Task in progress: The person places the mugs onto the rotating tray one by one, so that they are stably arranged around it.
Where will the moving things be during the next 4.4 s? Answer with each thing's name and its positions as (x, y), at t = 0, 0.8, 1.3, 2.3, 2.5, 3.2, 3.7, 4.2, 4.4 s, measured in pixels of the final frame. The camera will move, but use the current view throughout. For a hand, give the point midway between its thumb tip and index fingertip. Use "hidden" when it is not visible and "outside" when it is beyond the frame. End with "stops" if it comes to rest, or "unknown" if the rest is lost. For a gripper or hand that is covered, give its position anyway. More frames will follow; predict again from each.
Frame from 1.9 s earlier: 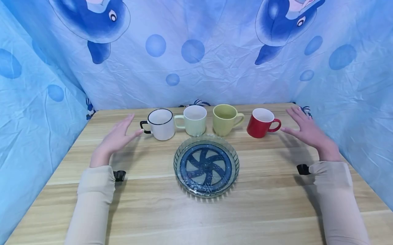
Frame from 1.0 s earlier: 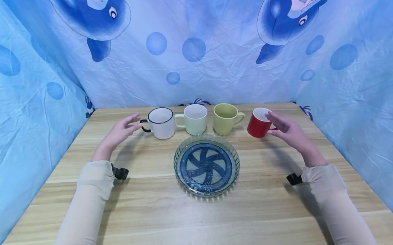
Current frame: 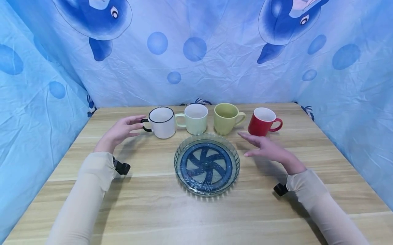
right hand: (239, 144) (231, 153) (230, 155) unknown

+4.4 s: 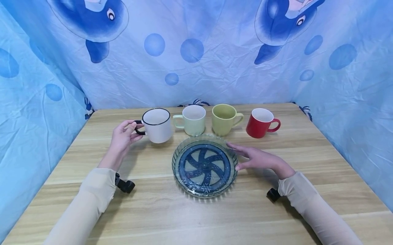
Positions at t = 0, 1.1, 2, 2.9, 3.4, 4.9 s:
white mug with black rim and handle: (157, 125) (178, 129) (192, 138) (194, 143) (194, 144) (199, 141)
left hand: (131, 123) (151, 125) (167, 132) (170, 137) (170, 140) (176, 136)

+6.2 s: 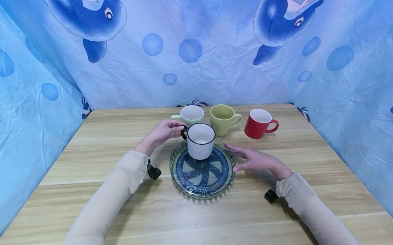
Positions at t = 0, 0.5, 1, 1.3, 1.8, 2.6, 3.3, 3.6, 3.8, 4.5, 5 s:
left hand: (180, 127) (182, 126) (181, 126) (178, 123) (173, 116) (167, 109) (168, 114) stops

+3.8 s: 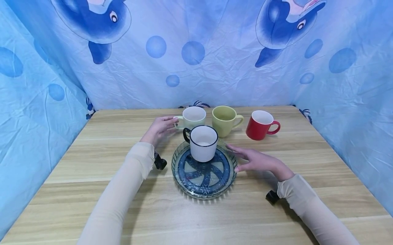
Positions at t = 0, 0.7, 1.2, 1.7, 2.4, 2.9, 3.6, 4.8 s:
pale mint green mug: (194, 118) (194, 118) (194, 118) (194, 118) (194, 118) (194, 119) (194, 119) (186, 118)
left hand: (173, 118) (174, 117) (173, 118) (173, 118) (173, 117) (173, 117) (174, 117) (165, 115)

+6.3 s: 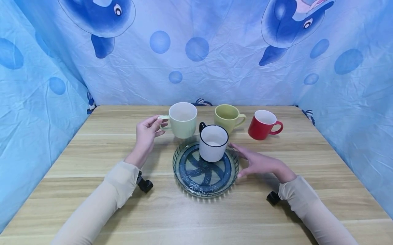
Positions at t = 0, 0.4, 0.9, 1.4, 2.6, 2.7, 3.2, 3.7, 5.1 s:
pale mint green mug: (183, 120) (184, 122) (185, 128) (186, 133) (186, 135) (186, 135) (189, 135) (191, 136) (194, 139)
left hand: (159, 117) (159, 119) (161, 122) (162, 124) (163, 126) (163, 126) (165, 126) (167, 126) (171, 131)

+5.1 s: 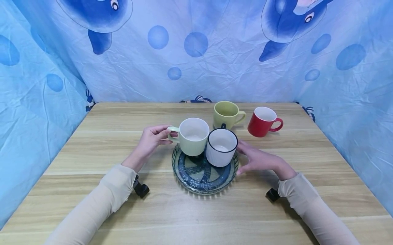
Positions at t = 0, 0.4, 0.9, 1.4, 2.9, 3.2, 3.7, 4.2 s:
left hand: (169, 128) (169, 131) (170, 131) (172, 131) (174, 128) (178, 124) (187, 120) (189, 121)

